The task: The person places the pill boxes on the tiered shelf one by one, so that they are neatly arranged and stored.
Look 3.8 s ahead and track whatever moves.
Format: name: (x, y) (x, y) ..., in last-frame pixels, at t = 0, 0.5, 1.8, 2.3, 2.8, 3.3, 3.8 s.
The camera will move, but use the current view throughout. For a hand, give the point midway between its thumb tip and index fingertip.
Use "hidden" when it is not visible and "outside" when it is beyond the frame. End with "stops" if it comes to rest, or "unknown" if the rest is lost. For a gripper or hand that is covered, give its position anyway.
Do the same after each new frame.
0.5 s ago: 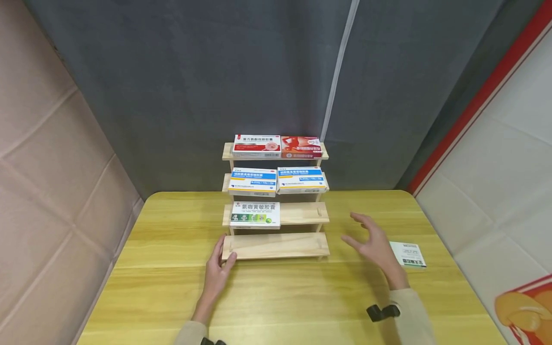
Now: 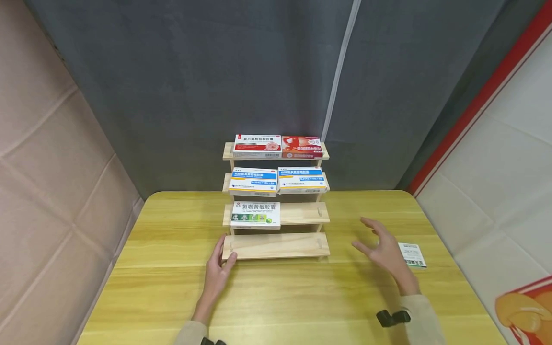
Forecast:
green and white pill box with ring logo: (403, 254) (403, 254) (400, 253) (396, 257) (393, 253) (384, 244) (377, 237)
right hand: (358, 232) (369, 239) (402, 259) (412, 265) (411, 265) (401, 255) (396, 248)

